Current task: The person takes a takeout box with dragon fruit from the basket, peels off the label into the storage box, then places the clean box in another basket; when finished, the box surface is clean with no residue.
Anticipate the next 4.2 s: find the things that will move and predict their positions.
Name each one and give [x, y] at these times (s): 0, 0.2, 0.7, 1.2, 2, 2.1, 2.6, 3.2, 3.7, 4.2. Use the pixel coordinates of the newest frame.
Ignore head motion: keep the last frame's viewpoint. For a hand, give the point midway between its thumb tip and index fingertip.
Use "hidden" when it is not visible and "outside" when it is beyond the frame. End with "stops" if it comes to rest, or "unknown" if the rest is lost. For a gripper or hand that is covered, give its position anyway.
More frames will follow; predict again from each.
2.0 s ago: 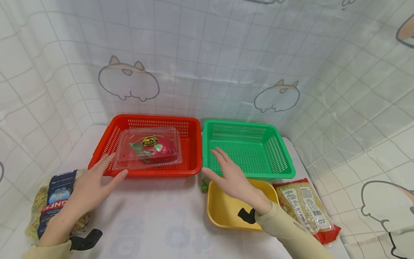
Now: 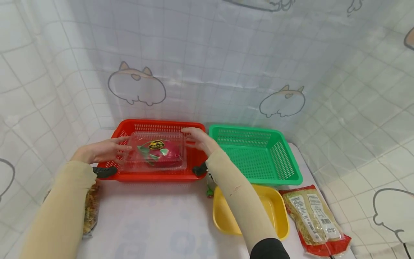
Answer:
black and yellow label sticker: [157, 145] [157, 145] [158, 145] [158, 146] [159, 142] [158, 141] [159, 137] [159, 137] [161, 140] [164, 144]
left hand: [123, 142] [124, 143] [124, 144] [124, 144] [127, 140] [126, 140] [125, 134] [123, 130] [122, 130] [123, 136]
right hand: [174, 130] [173, 133] [175, 137] [174, 140] [176, 136] [175, 135] [177, 131] [178, 131] [184, 133] [189, 137]

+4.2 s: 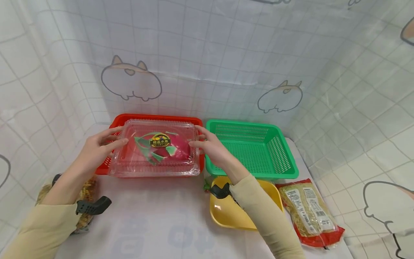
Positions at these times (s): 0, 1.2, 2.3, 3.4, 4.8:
clear plastic box with dragon fruit: [157, 147] [158, 190] [158, 213] [157, 209] [159, 209]
black and yellow label sticker: [160, 141] [162, 183] [161, 208] [161, 202] [160, 203]
left hand: [117, 133] [121, 169] [126, 194] [126, 190] [127, 190]
right hand: [185, 133] [189, 168] [184, 195] [160, 198] [157, 197]

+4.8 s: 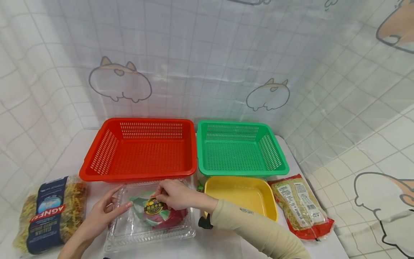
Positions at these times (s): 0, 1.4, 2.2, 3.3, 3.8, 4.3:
black and yellow label sticker: [153, 206] [154, 206] [156, 202] [203, 182] [216, 189] [219, 198]
right hand: [150, 200] [153, 200] [156, 198] [200, 179] [212, 191] [215, 198]

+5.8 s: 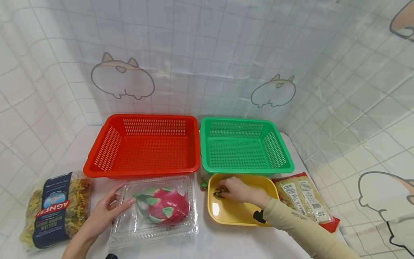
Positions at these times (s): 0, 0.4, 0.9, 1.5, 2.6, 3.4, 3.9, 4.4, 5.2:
right hand: [214, 194] [212, 194] [213, 194] [217, 196] [219, 196] [187, 192] [181, 190] stops

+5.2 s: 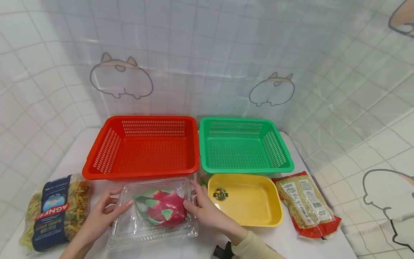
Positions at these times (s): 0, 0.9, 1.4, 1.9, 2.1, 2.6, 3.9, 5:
clear plastic box with dragon fruit: [155, 211] [156, 216] [168, 212] [181, 205] [185, 203] [194, 198] [217, 178] [232, 162]
left hand: [118, 196] [116, 200] [126, 197] [140, 192] [143, 190] [152, 184] [180, 163] [197, 146]
right hand: [179, 192] [185, 196] [198, 191] [210, 185] [214, 183] [223, 178] [246, 164] [259, 150]

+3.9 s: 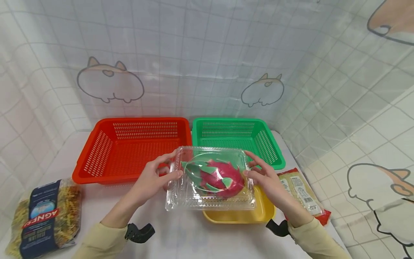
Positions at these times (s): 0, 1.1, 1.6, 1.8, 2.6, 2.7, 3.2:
clear plastic box with dragon fruit: [211, 177] [225, 161] [229, 155] [231, 152] [236, 142] stops
left hand: [173, 164] [191, 146] [196, 141] [197, 138] [205, 131] stops
right hand: [239, 162] [251, 149] [254, 144] [255, 140] [255, 129] [254, 128] [250, 131]

